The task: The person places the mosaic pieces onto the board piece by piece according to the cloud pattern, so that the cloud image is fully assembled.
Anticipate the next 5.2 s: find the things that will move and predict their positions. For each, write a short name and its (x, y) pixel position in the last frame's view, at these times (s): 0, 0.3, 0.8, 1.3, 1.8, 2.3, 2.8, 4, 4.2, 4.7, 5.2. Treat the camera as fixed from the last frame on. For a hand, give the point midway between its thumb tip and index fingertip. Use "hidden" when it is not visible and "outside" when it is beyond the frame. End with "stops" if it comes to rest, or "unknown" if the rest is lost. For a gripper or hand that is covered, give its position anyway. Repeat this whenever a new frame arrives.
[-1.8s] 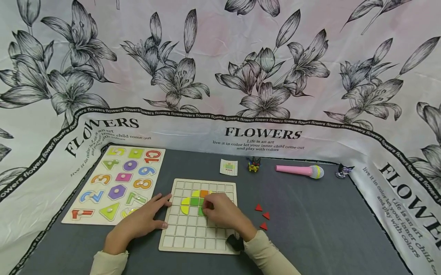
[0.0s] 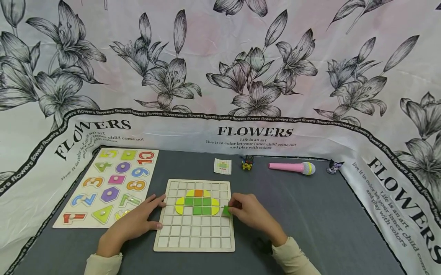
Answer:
green square mosaic tile: (227, 212) (214, 210) (192, 207) (187, 210) stops
red triangle mosaic tile: (252, 206) (252, 206) (252, 206) (252, 206) (252, 206) (252, 206) hidden (234, 202) (218, 207) (191, 220) (186, 223)
right hand: (231, 208) (218, 206) (198, 203) (192, 207) (193, 209) (215, 201) (244, 198) (236, 200) (222, 204) (197, 216) (189, 220)

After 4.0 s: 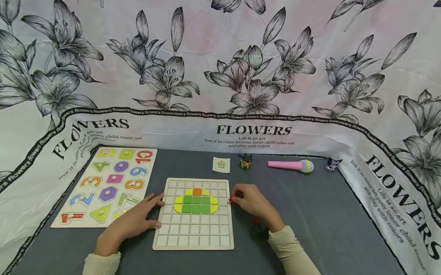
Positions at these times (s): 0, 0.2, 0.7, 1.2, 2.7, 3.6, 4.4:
red triangle mosaic tile: (233, 200) (217, 205) (190, 218) (185, 221) stops
red triangle mosaic tile: (259, 210) (259, 210) (259, 210) (259, 210) hidden (259, 211) (248, 205)
right hand: (235, 198) (222, 202) (196, 215) (188, 218) (229, 205) (261, 208) (250, 202)

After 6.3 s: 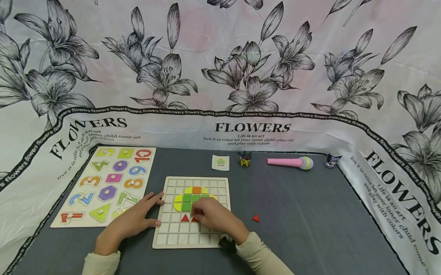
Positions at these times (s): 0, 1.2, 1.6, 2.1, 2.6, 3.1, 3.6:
red triangle mosaic tile: (256, 218) hidden hidden (255, 217) (244, 215) (213, 215) (205, 219)
right hand: (198, 215) (240, 207) (255, 213) (257, 217) (246, 212) (216, 213) (206, 216)

